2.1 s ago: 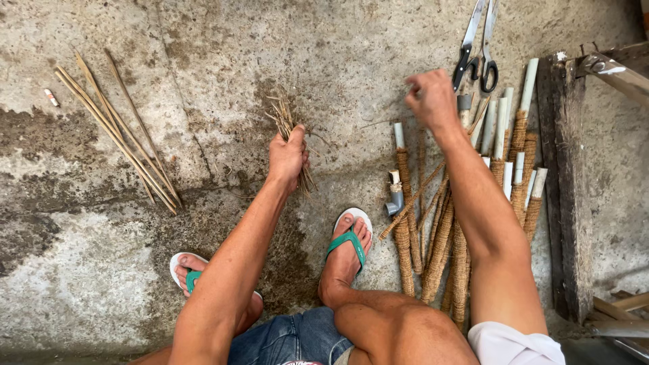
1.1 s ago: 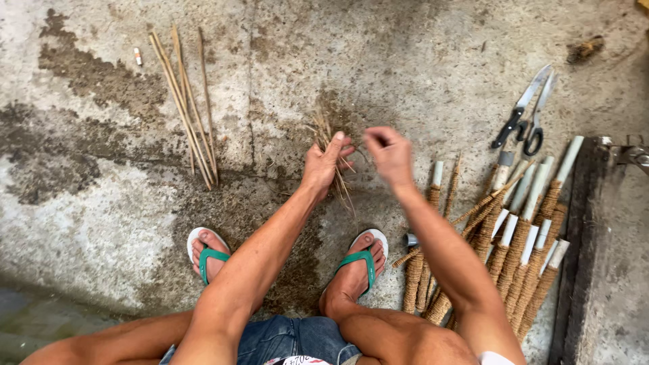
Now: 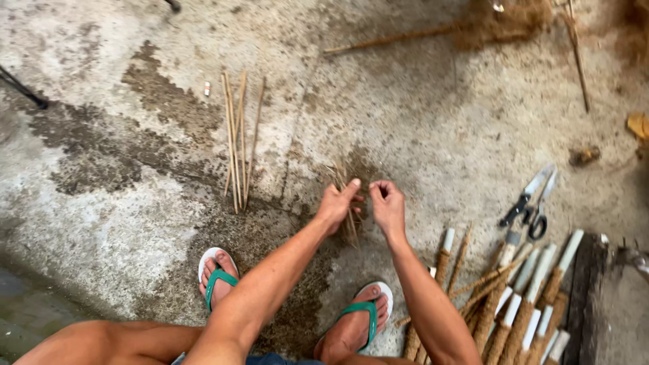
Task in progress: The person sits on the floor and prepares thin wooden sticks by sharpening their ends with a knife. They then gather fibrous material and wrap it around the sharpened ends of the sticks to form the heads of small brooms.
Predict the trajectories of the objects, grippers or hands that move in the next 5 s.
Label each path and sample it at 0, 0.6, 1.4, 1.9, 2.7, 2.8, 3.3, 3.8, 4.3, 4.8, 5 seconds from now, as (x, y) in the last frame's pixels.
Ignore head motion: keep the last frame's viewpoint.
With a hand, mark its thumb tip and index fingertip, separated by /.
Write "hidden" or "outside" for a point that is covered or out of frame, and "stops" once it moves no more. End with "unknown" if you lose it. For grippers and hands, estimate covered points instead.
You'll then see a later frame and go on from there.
bundle of short wood scraps: (344, 201) (341, 171) (343, 149) (370, 158) (468, 156) (470, 154) stops
small brown fiber clump: (584, 156) (584, 156) (584, 156) (584, 156) (584, 156) (584, 156) (584, 156) (584, 156) (518, 126) hidden hidden
left hand: (357, 182)/(356, 188) (350, 154)/(352, 174) (352, 135)/(359, 145) (380, 150)/(378, 153) (359, 182)/(356, 180) (359, 182)/(356, 180) (385, 217)/(388, 200) (415, 245)/(417, 204) (415, 245)/(416, 206) (412, 242)/(419, 204) (404, 226)/(408, 191)
right hand: (371, 185)/(369, 187) (335, 200)/(343, 164) (343, 170)/(341, 174) (372, 174)/(372, 168) (450, 166)/(485, 168) (449, 164)/(487, 164) (521, 163)/(528, 158) (596, 158)/(616, 167) (518, 123)/(518, 113) (462, 162)/(478, 144) (478, 147)/(491, 134)

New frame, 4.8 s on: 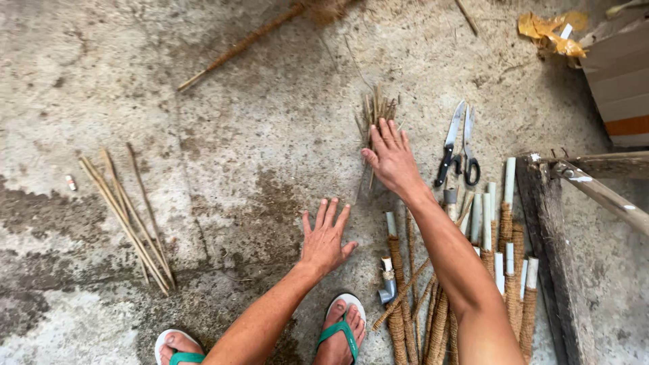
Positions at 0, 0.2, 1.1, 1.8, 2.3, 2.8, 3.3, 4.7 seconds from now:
left hand: (353, 246)/(345, 205) (339, 234)/(328, 198) (272, 208)/(246, 183) (229, 235)/(214, 211) (203, 246)/(201, 218) (158, 308)/(160, 274) (209, 350)/(200, 325) (227, 264)/(234, 235)
right hand: (366, 147)/(375, 123) (371, 129)/(379, 110) (296, 96)/(299, 98) (323, 168)/(322, 148) (308, 131)/(329, 107) (231, 174)/(244, 140) (194, 215)/(177, 203) (329, 153)/(351, 126)

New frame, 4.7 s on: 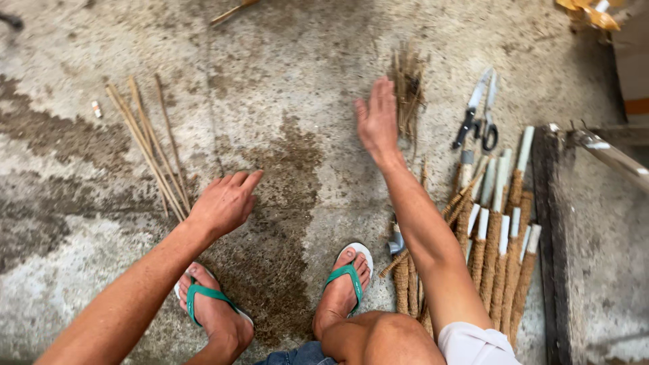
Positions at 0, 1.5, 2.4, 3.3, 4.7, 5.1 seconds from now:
bunch of long thin wooden sticks: (151, 150) (151, 150) (154, 147) (221, 116) (171, 134) (171, 134)
left hand: (249, 198)/(257, 171) (218, 165)/(198, 154) (178, 162)/(160, 162) (233, 131)/(234, 128) (209, 104)/(227, 116) (226, 119)/(245, 134)
right hand: (355, 101)/(379, 76) (359, 189)/(365, 202) (330, 137)/(333, 133) (290, 143)/(292, 138) (226, 83)/(226, 78) (220, 41)/(224, 44)

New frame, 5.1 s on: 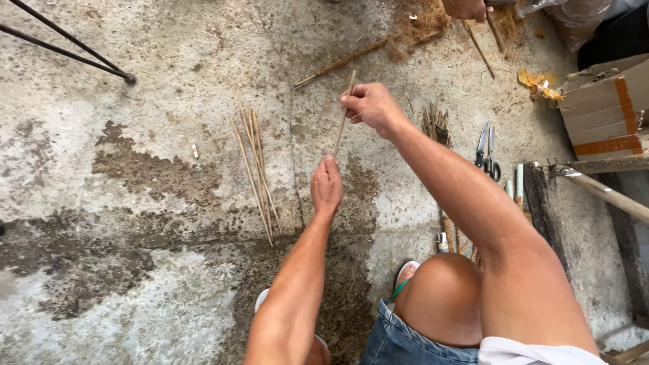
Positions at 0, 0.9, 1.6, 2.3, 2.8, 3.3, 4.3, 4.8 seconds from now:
single thin wooden stick: (343, 122) (389, 141) (431, 118) (438, 119) (420, 148) (444, 143) (436, 145) (435, 153)
black-handled knife: (481, 150) (481, 150) (481, 150) (481, 150) (481, 150) (477, 149) (451, 129) (443, 126)
left hand: (329, 154)/(335, 166) (356, 177)/(350, 182) (368, 144)/(369, 148) (367, 157)/(371, 162) (415, 161)/(416, 162) (441, 154)/(439, 148) (434, 156)/(434, 149) (435, 161)/(437, 156)
right hand: (342, 98)/(340, 100) (432, 95)/(425, 100) (497, 82)/(490, 91) (507, 83)/(504, 77) (467, 118)/(461, 115) (474, 158)/(484, 152) (458, 132)/(460, 119) (452, 126)/(454, 116)

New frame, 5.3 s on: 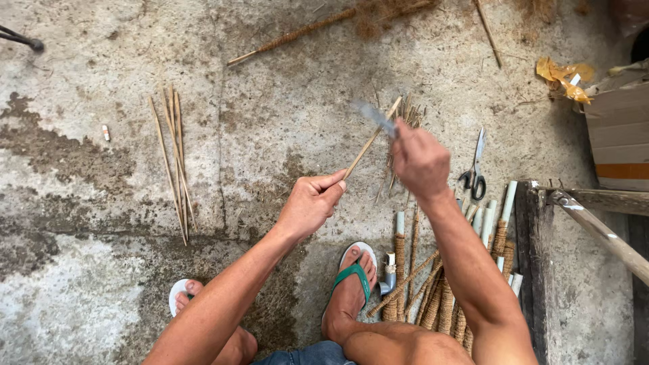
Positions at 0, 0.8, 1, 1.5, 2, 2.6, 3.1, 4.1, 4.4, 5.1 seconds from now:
single thin wooden stick: (347, 174) (343, 179) (344, 181) (346, 187) (342, 194) (338, 193) (338, 200) (337, 208) (331, 210) (295, 132)
black-handled knife: (387, 126) (423, 110) (421, 123) (406, 124) (382, 146) (364, 163) (376, 133) (416, 126) (407, 129) (391, 173)
left hand: (344, 186)/(349, 172) (338, 190)/(346, 178) (338, 189)/(352, 180) (350, 182)/(361, 173) (347, 180)/(358, 171) (344, 173)/(353, 164) (346, 179)/(356, 171) (346, 182)/(361, 178) (345, 177)/(361, 172) (301, 142)/(315, 135)
right hand: (393, 134)/(397, 123) (418, 118)/(413, 119) (407, 128)/(401, 123) (388, 133)/(382, 131) (373, 143)/(381, 154) (359, 152)/(369, 163) (370, 133)/(383, 143) (392, 127)/(392, 139) (385, 126)/(381, 124) (373, 181)/(374, 183)

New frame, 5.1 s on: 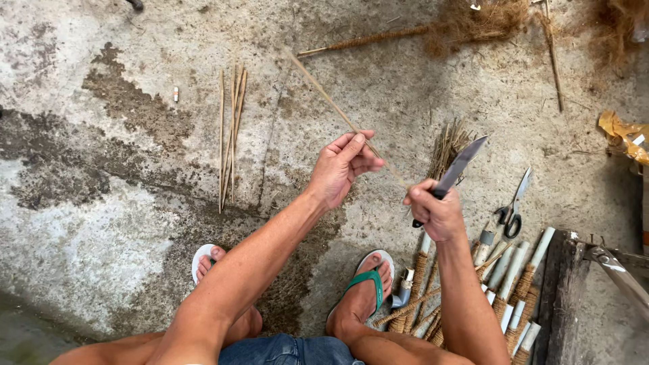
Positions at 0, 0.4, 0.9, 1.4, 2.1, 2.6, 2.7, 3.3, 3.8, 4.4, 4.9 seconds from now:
single thin wooden stick: (353, 128) (351, 117) (361, 117) (371, 112) (397, 150) (404, 167) (406, 166) (403, 181) (404, 185) (394, 185) (392, 187)
black-handled knife: (446, 184) (422, 192) (410, 203) (403, 207) (395, 159) (429, 147) (419, 159) (432, 156) (445, 150) (466, 149) (469, 139)
left hand: (359, 138)/(372, 134) (361, 143)/(367, 129) (367, 147)/(373, 135) (373, 151)/(381, 139) (387, 171)/(396, 161) (394, 186)/(401, 174) (393, 186)/(400, 174) (393, 195)/(403, 185) (393, 199)/(402, 191) (390, 195)/(398, 185) (386, 198)/(394, 187)
right hand: (416, 191)/(416, 193) (399, 205)/(398, 208) (391, 213)/(383, 216) (384, 218)/(381, 222) (402, 167)/(412, 159) (437, 156)/(437, 156) (433, 166)/(436, 166) (445, 160)/(449, 162) (456, 156)/(458, 157) (465, 157)/(467, 154) (468, 148)/(468, 149)

